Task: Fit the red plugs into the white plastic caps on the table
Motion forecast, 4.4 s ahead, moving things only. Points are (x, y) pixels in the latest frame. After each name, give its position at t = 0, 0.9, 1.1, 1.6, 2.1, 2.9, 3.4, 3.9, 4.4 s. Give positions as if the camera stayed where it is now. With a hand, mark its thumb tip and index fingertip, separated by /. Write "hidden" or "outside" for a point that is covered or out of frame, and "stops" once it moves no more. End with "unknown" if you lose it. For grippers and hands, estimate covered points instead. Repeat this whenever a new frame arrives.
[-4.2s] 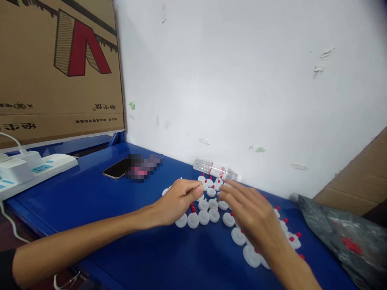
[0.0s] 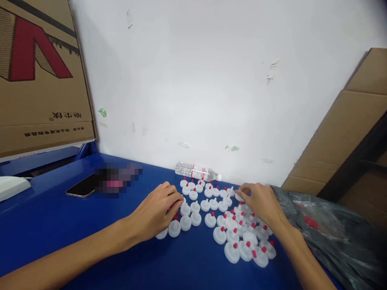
white plastic cap: hidden hidden hidden hidden hidden hidden (252, 206) (251, 202) (210, 191)
left hand: (180, 200)/(183, 205) (180, 199)/(182, 204) (180, 199)/(185, 202) (184, 208)/(185, 209) (180, 206)/(176, 218) (182, 202)/(179, 209) (178, 205)/(179, 211) (180, 203)/(179, 210) (182, 200)/(188, 189)
right hand: (238, 190)/(239, 194) (241, 185)/(241, 192) (241, 178)/(235, 175) (193, 212)/(176, 191) (191, 214)/(172, 198) (242, 187)/(242, 194) (250, 200)/(255, 202) (251, 200)/(256, 201) (208, 196)/(209, 188)

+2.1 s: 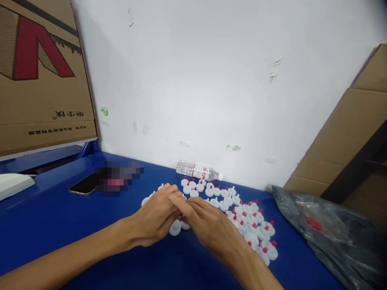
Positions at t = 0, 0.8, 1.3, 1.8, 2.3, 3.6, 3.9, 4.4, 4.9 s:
white plastic cap: hidden hidden (254, 206) (253, 202) (211, 191) (257, 200) hidden hidden hidden
white plastic cap: hidden hidden hidden hidden hidden hidden hidden (250, 207) (224, 192)
left hand: (181, 205)/(176, 217) (182, 202)/(180, 208) (179, 204)/(180, 210) (181, 202)/(180, 209) (182, 199)/(188, 188) (180, 202)/(179, 209) (177, 202)/(181, 206) (177, 202)/(183, 203) (185, 206)/(187, 202)
right hand: (192, 213)/(173, 197) (243, 186)/(243, 193) (252, 200)/(256, 202) (252, 200)/(257, 201) (209, 196)/(210, 188) (255, 196)/(257, 198) (249, 198)/(254, 203) (247, 204)/(248, 204) (219, 191)/(216, 187)

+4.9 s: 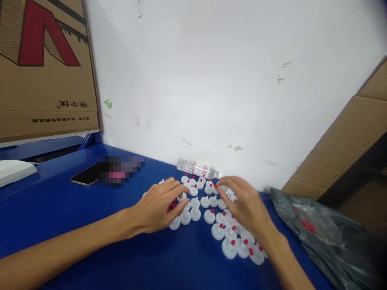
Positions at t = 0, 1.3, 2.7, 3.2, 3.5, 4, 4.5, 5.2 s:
white plastic cap: (225, 190) (243, 183) hidden hidden hidden hidden hidden hidden
white plastic cap: hidden hidden (241, 183) (194, 207) (192, 203) (232, 180) (235, 198) hidden
left hand: (186, 201)/(188, 197) (182, 191)/(176, 202) (183, 195)/(179, 205) (187, 203)/(182, 208) (187, 203)/(180, 208) (182, 185)/(171, 198) (181, 199)/(183, 202) (181, 196)/(183, 201)
right hand: (220, 188)/(217, 185) (240, 182)/(240, 180) (235, 180)/(235, 179) (189, 207)/(183, 204) (190, 206)/(187, 194) (229, 181)/(229, 175) (233, 196)/(235, 200) (235, 198)/(235, 200)

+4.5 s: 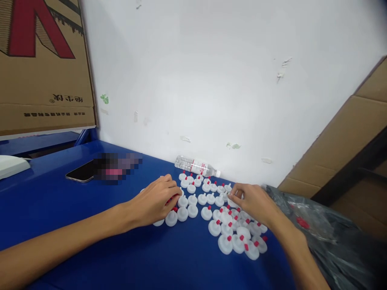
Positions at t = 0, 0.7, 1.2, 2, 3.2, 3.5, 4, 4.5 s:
white plastic cap: hidden hidden (233, 208) (193, 205) (230, 202) hidden hidden hidden
left hand: (179, 196)/(181, 200) (178, 194)/(181, 198) (179, 195)/(180, 197) (187, 204)/(183, 202) (180, 188)/(177, 196) (179, 189)/(176, 196) (177, 193)/(180, 194) (178, 192)/(180, 195)
right hand: (230, 194)/(232, 198) (233, 195)/(233, 198) (228, 207)/(228, 211) (192, 204)/(185, 204) (227, 198)/(229, 202) (227, 203)/(228, 208) (228, 205)/(227, 209) (209, 209)/(211, 205)

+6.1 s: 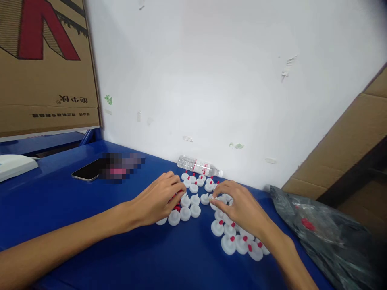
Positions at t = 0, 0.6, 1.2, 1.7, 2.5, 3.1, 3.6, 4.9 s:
white plastic cap: hidden (229, 210) (231, 192) (196, 205) (233, 199) hidden hidden hidden
left hand: (184, 193)/(185, 197) (180, 194)/(184, 196) (184, 192)/(186, 195) (190, 203)/(184, 207) (182, 192)/(184, 196) (178, 192)/(183, 193) (177, 193)/(182, 194) (180, 193)/(182, 196)
right hand: (212, 199)/(213, 199) (226, 212)/(228, 208) (232, 189)/(233, 191) (194, 205)/(188, 205) (229, 198)/(231, 203) (229, 207)/(229, 215) (228, 208)/(226, 215) (216, 205)/(217, 205)

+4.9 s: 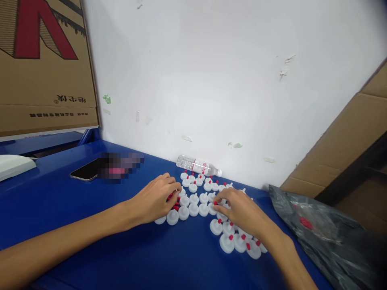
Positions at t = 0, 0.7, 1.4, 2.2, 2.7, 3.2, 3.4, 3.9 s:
white plastic cap: (220, 207) (198, 206) (229, 185) (222, 199) hidden hidden hidden hidden
white plastic cap: hidden hidden hidden hidden (236, 214) (208, 201) (197, 204) (196, 203)
small red plug: hidden hidden hidden hidden (238, 207) (198, 196) (187, 199) hidden
left hand: (178, 192)/(180, 196) (191, 207)/(183, 209) (181, 182)/(173, 193) (177, 193)/(182, 193) (182, 192)/(184, 195) (190, 207)/(191, 201) (189, 203)/(184, 207) (189, 199)/(181, 210)
right hand: (215, 204)/(216, 204) (194, 206)/(191, 204) (227, 186)/(225, 182) (221, 195)/(222, 199) (236, 209)/(238, 212) (206, 198)/(199, 196) (195, 202)/(189, 200) (190, 206)/(190, 199)

